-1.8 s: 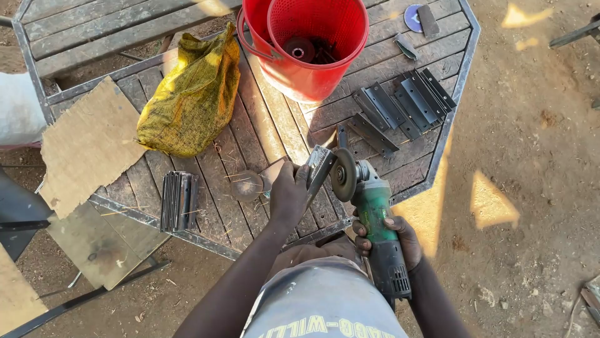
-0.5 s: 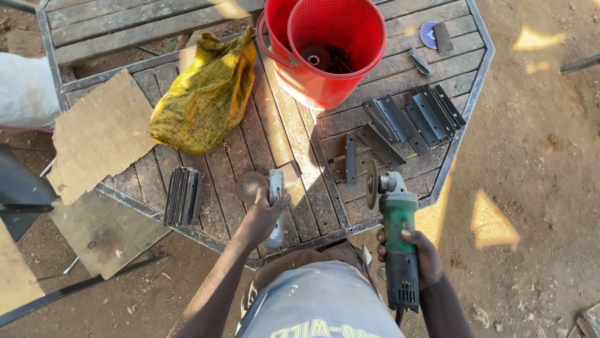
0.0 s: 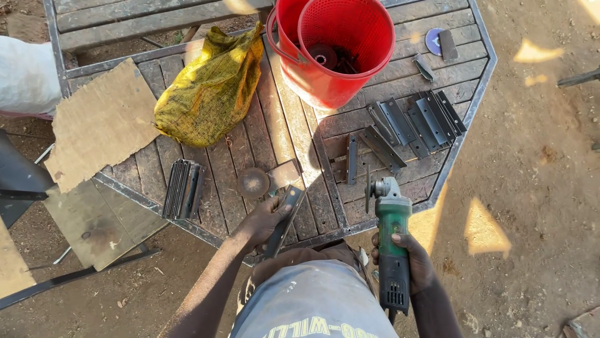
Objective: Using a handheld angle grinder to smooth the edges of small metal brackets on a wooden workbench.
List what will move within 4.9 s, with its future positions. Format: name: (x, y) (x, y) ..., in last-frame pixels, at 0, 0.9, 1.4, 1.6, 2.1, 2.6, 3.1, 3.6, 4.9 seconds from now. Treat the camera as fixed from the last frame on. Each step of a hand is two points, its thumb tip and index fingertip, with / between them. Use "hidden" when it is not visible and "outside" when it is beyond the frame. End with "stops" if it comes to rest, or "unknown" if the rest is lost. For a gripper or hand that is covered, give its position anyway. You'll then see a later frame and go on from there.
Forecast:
green angle grinder: (393, 232) (374, 232) (376, 228) (379, 225) (375, 218) (374, 220) (369, 222) (356, 236) (385, 243)
metal angle bracket with holes: (284, 221) (296, 208) (289, 219) (292, 220) (293, 208) (290, 203) (264, 173) (275, 179) (271, 157)
left hand: (289, 206)/(291, 210) (290, 191)/(290, 213) (293, 210)/(292, 215) (290, 216)/(291, 225) (292, 204)/(296, 200) (292, 197)/(288, 202) (274, 158)/(266, 153) (267, 162)/(268, 163) (259, 141)/(256, 141)
right hand: (394, 237)/(378, 233) (363, 246)/(373, 224) (364, 244)/(377, 223) (369, 244)/(381, 219) (366, 243)/(380, 207) (363, 238)/(372, 208) (361, 241)/(373, 214) (347, 258)/(366, 224) (379, 263)/(384, 234)

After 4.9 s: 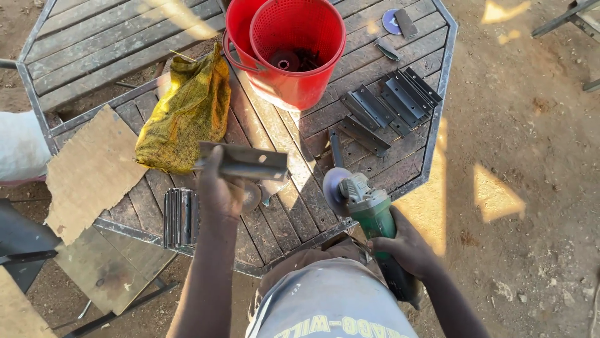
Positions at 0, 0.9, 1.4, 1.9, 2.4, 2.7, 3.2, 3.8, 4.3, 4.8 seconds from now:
green angle grinder: (375, 223) (366, 232) (374, 238) (376, 240) (376, 241) (382, 230) (380, 231) (383, 224) (375, 219) (372, 216)
metal angle bracket with holes: (242, 162) (273, 182) (272, 181) (273, 191) (273, 190) (283, 194) (273, 164) (294, 157) (279, 152) (276, 150)
left hand: (227, 150)/(224, 150) (263, 159)/(261, 160) (258, 156)/(257, 160) (259, 167)/(254, 161) (252, 167)/(254, 168) (269, 169)/(268, 171) (240, 135)/(244, 141) (266, 128)/(260, 136) (255, 127)/(248, 134) (251, 125)/(248, 129)
right hand: (371, 244)/(373, 216) (360, 257)/(368, 227) (366, 264)/(377, 218) (365, 265)/(376, 221) (368, 268)/(372, 225) (372, 257)/(377, 212) (374, 258)/(373, 210) (378, 253)/(375, 212) (369, 245)/(367, 201) (375, 243)/(363, 208)

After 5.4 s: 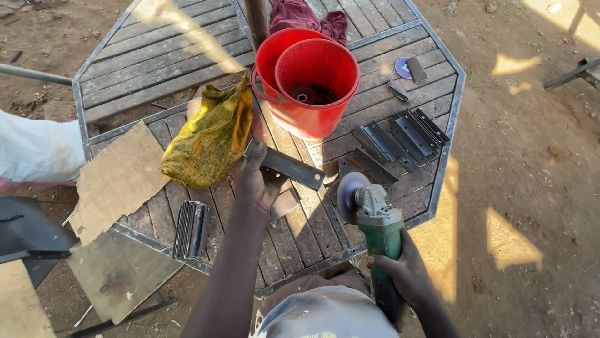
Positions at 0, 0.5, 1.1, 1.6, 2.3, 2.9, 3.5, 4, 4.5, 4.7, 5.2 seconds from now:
green angle grinder: (382, 239) (384, 242) (379, 250) (363, 252) (365, 253) (364, 255) (380, 256) (379, 255) (387, 258) (385, 254) (383, 248)
metal angle bracket with holes: (284, 166) (293, 189) (284, 201) (286, 195) (287, 191) (282, 194) (281, 239) (282, 244) (292, 242) stops
left hand: (266, 147)/(263, 145) (265, 154)/(275, 171) (281, 168)/(279, 167) (276, 161)/(273, 170) (272, 157)/(269, 170) (265, 163)/(258, 180) (263, 247)/(254, 256) (275, 260)/(260, 246) (287, 230)/(287, 236) (295, 238)/(299, 242) (291, 239)/(295, 244)
right hand: (371, 259)/(378, 230) (369, 261)/(379, 236) (364, 267)/(376, 239) (354, 274)/(366, 251) (357, 276)/(366, 242) (358, 278)/(363, 242) (370, 273)/(378, 252) (369, 271)/(377, 250) (376, 274)/(384, 256) (374, 270)/(383, 252) (375, 272)/(388, 234)

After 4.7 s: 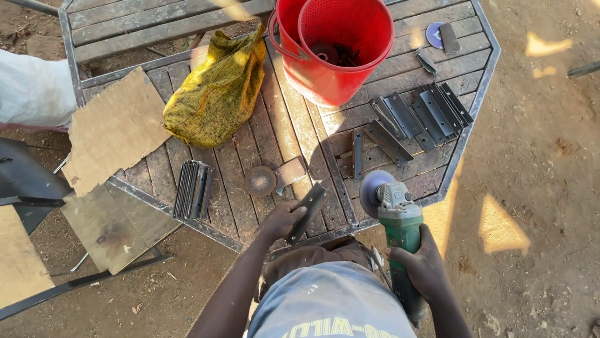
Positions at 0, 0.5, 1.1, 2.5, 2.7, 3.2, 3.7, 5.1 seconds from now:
green angle grinder: (402, 235) (403, 229) (405, 225) (405, 206) (409, 205) (407, 210) stops
metal angle bracket with holes: (306, 213) (306, 216) (312, 218) (346, 175) (357, 181) (357, 176) (359, 179) (290, 214)
left hand: (305, 209)/(308, 213) (304, 211)/(306, 215) (318, 219)/(318, 219) (347, 171)/(334, 178) (358, 176)/(346, 184) (361, 170)/(348, 179) (364, 177)/(346, 186) (278, 185)/(310, 213)
right hand: (390, 249)/(400, 232) (393, 252)/(409, 215) (397, 247)/(409, 207) (400, 217)/(392, 201) (406, 221)/(394, 203) (408, 223)/(386, 204) (414, 225)/(391, 205) (398, 225)/(401, 206)

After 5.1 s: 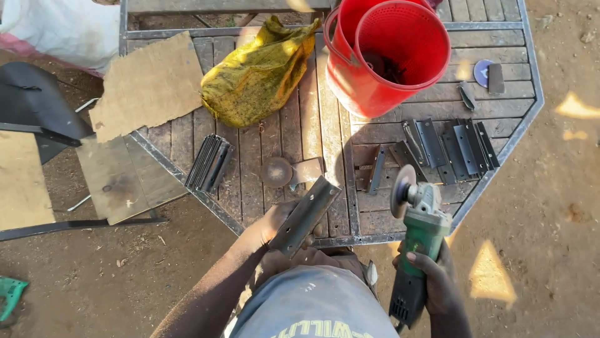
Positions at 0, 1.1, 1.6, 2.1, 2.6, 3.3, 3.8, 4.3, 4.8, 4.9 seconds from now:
green angle grinder: (421, 242) (386, 207) (391, 220) (393, 224) (400, 217) (389, 206) (407, 214) (467, 260) (474, 270) (474, 262)
metal angle bracket with holes: (306, 217) (300, 222) (258, 202) (242, 186) (178, 151) (201, 156) hidden hidden hidden hidden
dark metal angle bracket with holes: (377, 170) (377, 170) (377, 170) (377, 170) (377, 170) (377, 170) (377, 170) (377, 170) (369, 160) (365, 174)
left hand: (302, 185)/(326, 221) (309, 217)/(303, 230) (257, 194)/(256, 200) (259, 188)/(241, 179) (184, 148)/(183, 149) (212, 148)/(199, 143) (214, 166)/(201, 157) (365, 172)/(358, 177) (363, 168)/(363, 167) (371, 162)/(354, 166)
right hand: (409, 255)/(415, 236) (378, 231)/(386, 199) (377, 237)/(393, 217) (379, 237)/(394, 226) (386, 230)/(403, 217) (373, 217)/(389, 206) (393, 218)/(405, 209) (458, 263)/(457, 258) (464, 273)/(469, 263) (463, 265)/(469, 254)

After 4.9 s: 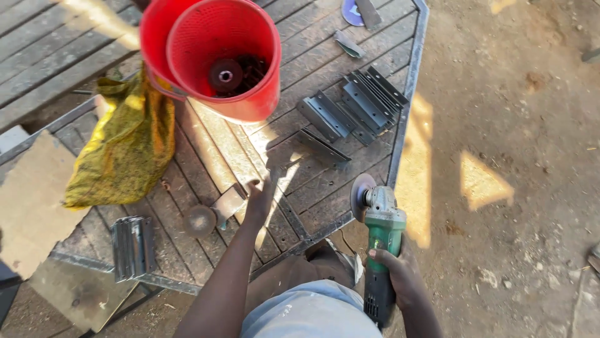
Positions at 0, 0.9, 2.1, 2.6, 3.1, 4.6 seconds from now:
green angle grinder: (383, 239) (272, 251) (275, 259) (263, 271) (273, 269) (283, 280)
dark metal angle bracket with holes: (270, 188) (225, 246) (214, 262) (220, 250) (219, 237) (220, 259)
left hand: (266, 177)/(261, 183) (211, 222)/(230, 229) (214, 260)/(222, 249) (218, 257)/(225, 247) (218, 248)/(221, 234) (218, 263)/(223, 262)
right hand: (371, 252)/(381, 231) (260, 272)/(276, 239) (262, 280)/(282, 248) (250, 296)/(270, 263) (258, 293)/(278, 258) (271, 304)/(286, 251)

